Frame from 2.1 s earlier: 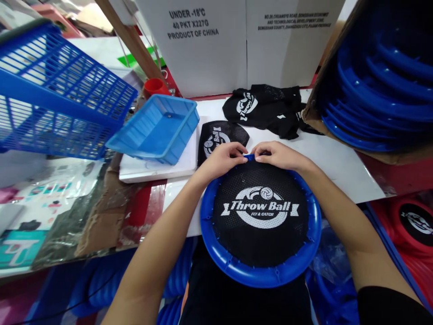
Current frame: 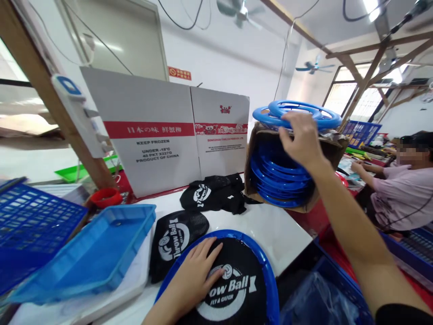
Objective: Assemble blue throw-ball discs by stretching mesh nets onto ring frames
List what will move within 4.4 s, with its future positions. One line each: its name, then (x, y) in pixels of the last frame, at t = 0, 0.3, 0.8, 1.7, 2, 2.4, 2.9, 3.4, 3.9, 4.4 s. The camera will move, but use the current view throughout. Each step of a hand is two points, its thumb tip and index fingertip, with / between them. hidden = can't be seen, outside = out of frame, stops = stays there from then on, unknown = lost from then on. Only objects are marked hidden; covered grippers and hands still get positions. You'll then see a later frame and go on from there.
blue ring frame with black Throw Ball mesh: (220, 289) (222, 293) (223, 298) (219, 316) (217, 319) outside outside outside outside outside
blue ribbed cover ring: (304, 112) (305, 112) (290, 103) (228, 269) (222, 290) (214, 308) outside outside outside (226, 324)
left hand: (221, 268)/(223, 245) (222, 268)/(224, 245) (223, 267)/(225, 244) outside outside outside outside outside outside outside
right hand: (282, 129)/(279, 121) (293, 122)/(292, 111) (289, 119)/(282, 108) outside (267, 324)/outside outside outside outside outside outside

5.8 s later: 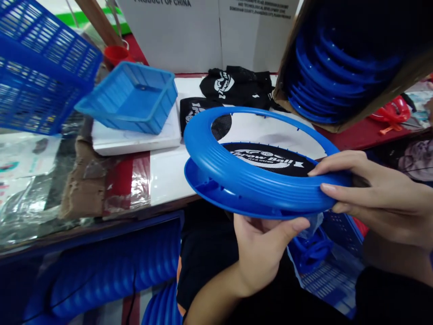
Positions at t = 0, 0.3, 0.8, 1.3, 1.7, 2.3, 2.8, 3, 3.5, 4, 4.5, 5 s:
blue ring frame with black Throw Ball mesh: (260, 179) (263, 178) (263, 178) (262, 176) (247, 175) (238, 175) (232, 179) (231, 183) (249, 221) (250, 225) (250, 216) (253, 216)
blue ribbed cover ring: (265, 158) (263, 172) (265, 173) (263, 172) (247, 175) (238, 175) (232, 179) (231, 183) (248, 217) (250, 225) (250, 216) (253, 214)
left hand: (313, 216)/(266, 173) (324, 216)/(265, 170) (320, 217)/(264, 169) (307, 221)/(266, 174) (250, 205)/(236, 189) (236, 210)/(221, 196) (232, 216)/(219, 199) (228, 220)/(217, 202) (221, 245)/(214, 239) (207, 248)/(219, 249) (230, 236)/(246, 217) (242, 241)/(243, 208)
right hand: (326, 207)/(311, 196) (330, 208)/(320, 189) (334, 209)/(325, 191) (324, 210)/(308, 203) (280, 215)/(263, 219) (287, 182)/(281, 180) (282, 186)/(279, 180) (280, 182)/(276, 176) (300, 194)/(304, 175) (275, 230)/(261, 217) (268, 238)/(259, 214) (274, 224)/(266, 209)

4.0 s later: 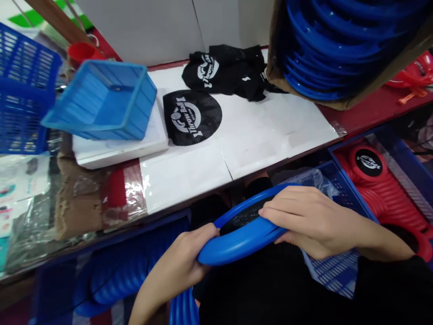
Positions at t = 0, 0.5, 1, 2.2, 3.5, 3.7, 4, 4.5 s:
blue ring frame with black Throw Ball mesh: (249, 227) (246, 221) (250, 218) (260, 217) (253, 211) (249, 212) (252, 208) (256, 208)
blue ribbed cover ring: (249, 227) (246, 221) (250, 216) (260, 216) (253, 211) (249, 212) (252, 208) (256, 208)
left hand: (208, 252)/(220, 252) (227, 242)/(241, 222) (241, 245)/(239, 211) (241, 237)/(240, 210) (245, 230)/(247, 210) (241, 230)/(241, 210) (214, 232)/(215, 205) (242, 225)/(243, 205)
right hand: (274, 236)/(258, 222) (266, 246)/(254, 220) (275, 224)/(265, 209) (286, 227)/(273, 205) (272, 223)/(260, 207) (266, 226)/(256, 204) (286, 215)/(275, 196) (274, 222)/(269, 200)

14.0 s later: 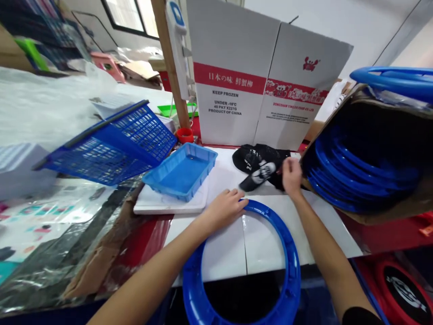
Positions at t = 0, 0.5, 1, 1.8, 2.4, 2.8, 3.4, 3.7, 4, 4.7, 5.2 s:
blue ring frame with pegs: (242, 268) (241, 249) (260, 218) (249, 231) (249, 231) (249, 231) (247, 240) stops
black Throw Ball mesh net: (260, 175) (285, 177) (285, 174) (254, 208) (233, 246) (234, 243) (240, 241) (242, 236) (246, 235) (252, 242) (247, 235)
left hand: (242, 208)/(242, 206) (230, 199)/(234, 187) (243, 214)/(239, 209) (243, 188)/(237, 199) (248, 208)/(250, 205) (243, 204)/(249, 199) (251, 212)/(257, 209) (246, 202)/(255, 198) (233, 197)/(246, 196) (258, 239)/(252, 229) (237, 199)/(238, 203)
right hand: (283, 162)/(279, 164) (305, 157)/(302, 159) (307, 156)/(307, 159) (292, 220)/(288, 219) (258, 217)/(248, 208) (250, 209)/(246, 203) (266, 200)/(265, 199) (250, 204)/(251, 204) (252, 204)/(254, 207) (253, 204)/(255, 210) (250, 200)/(249, 203)

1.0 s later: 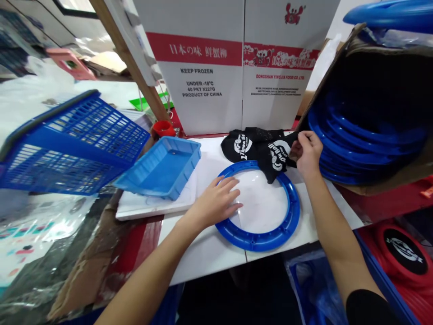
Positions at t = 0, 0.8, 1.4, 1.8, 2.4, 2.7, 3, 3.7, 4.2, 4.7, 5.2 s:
blue ring frame with pegs: (256, 205) (244, 221) (244, 221) (244, 221) (246, 228) stops
black Throw Ball mesh net: (277, 155) (246, 197) (230, 238) (231, 235) (237, 232) (239, 226) (243, 224) (251, 230) (244, 224) (243, 222) (243, 219)
left hand: (238, 204)/(233, 199) (231, 178)/(228, 190) (241, 197)/(243, 195) (236, 194)/(241, 188) (244, 201)/(251, 197) (238, 191)/(247, 186) (224, 189)/(238, 185) (256, 227)/(249, 217) (229, 190)/(231, 194) (224, 190)/(231, 188) (225, 188)/(234, 180)
right hand: (299, 131)/(300, 136) (286, 205)/(284, 204) (251, 206)/(242, 197) (243, 198)/(240, 192) (262, 185)/(261, 185) (244, 193)/(245, 192) (246, 192)/(249, 195) (247, 192)/(251, 198) (244, 188)/(244, 192) (241, 180)/(241, 183) (240, 178)/(241, 182)

